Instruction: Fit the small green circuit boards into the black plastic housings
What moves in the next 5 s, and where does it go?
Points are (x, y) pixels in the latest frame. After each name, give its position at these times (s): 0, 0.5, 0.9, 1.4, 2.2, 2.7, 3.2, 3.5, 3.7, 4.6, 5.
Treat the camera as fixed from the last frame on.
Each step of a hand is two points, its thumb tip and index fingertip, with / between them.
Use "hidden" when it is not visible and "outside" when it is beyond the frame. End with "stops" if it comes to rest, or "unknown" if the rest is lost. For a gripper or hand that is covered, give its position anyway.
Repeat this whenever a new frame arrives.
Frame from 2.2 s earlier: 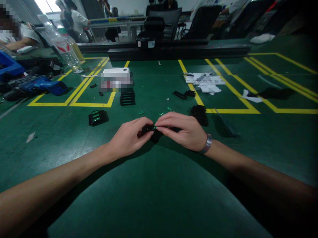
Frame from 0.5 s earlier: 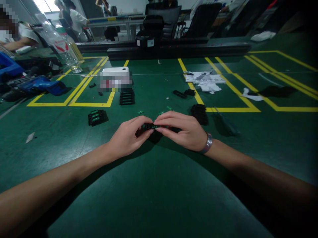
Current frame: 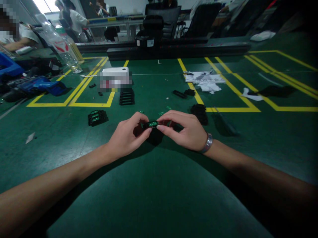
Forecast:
black plastic housing: (151, 125) (154, 129) (155, 132) stops
small green circuit board: (153, 124) (152, 127) (154, 130) stops
left hand: (150, 130)/(148, 125) (154, 137)/(147, 130) (157, 144)/(148, 133) (156, 139)/(151, 126) (155, 139)/(154, 130) stops
right hand: (159, 129)/(158, 124) (156, 137)/(152, 124) (155, 142)/(152, 127) stops

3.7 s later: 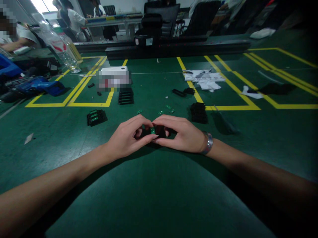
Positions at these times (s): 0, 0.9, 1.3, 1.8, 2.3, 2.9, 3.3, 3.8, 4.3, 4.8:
black plastic housing: (156, 131) (156, 130) (156, 130) (156, 130) (154, 129) (149, 132) (149, 132) (150, 134) stops
left hand: (155, 138)/(154, 128) (155, 138)/(154, 128) (155, 137)/(154, 128) (155, 137)/(154, 128) (155, 137)/(153, 126) (155, 139)/(153, 129) (154, 140)/(155, 131) (154, 142)/(156, 132) (155, 142)/(156, 132) (155, 144)/(157, 135)
right hand: (155, 142)/(151, 128) (155, 141)/(151, 128) (155, 141)/(151, 128) (156, 141)/(151, 127) (156, 140)/(150, 126) (158, 133)/(149, 124) (158, 134)/(150, 125) (152, 140)/(151, 134) stops

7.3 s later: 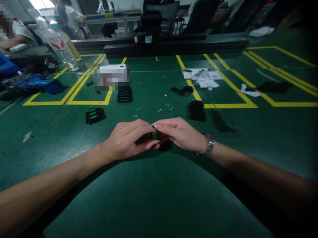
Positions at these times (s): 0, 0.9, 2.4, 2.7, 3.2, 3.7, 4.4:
right hand: (155, 126)/(148, 132) (155, 127)/(150, 131) (155, 140)/(150, 134) (156, 140)/(150, 134) (155, 139)/(149, 132) (156, 137)/(148, 129) (157, 140)/(149, 133)

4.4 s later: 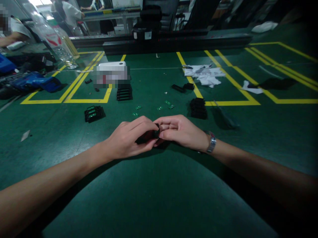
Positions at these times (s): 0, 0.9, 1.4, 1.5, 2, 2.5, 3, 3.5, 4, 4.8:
left hand: (154, 142)/(158, 131) (155, 141)/(157, 129) (155, 139)/(154, 130) (154, 140)/(154, 130) (153, 138)/(154, 128) stops
right hand: (158, 138)/(149, 131) (155, 124)/(153, 131) (151, 126)/(153, 132) (151, 126)/(152, 132) (153, 125)/(152, 131) (153, 123)/(154, 132) (153, 122)/(154, 132) (155, 123)/(151, 129) (155, 135)/(145, 127) (153, 135)/(145, 127)

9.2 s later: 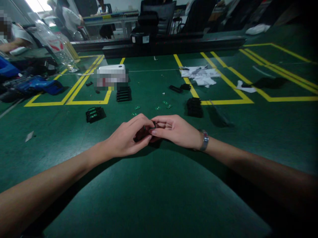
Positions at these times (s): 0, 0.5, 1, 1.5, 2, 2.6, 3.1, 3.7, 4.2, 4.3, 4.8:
right hand: (148, 135)/(146, 129) (149, 135)/(146, 129) (149, 134)/(145, 129) (149, 133)/(146, 129) (148, 132)/(146, 128) (149, 135)/(145, 129) (152, 122)/(145, 125) (152, 124)/(145, 124) stops

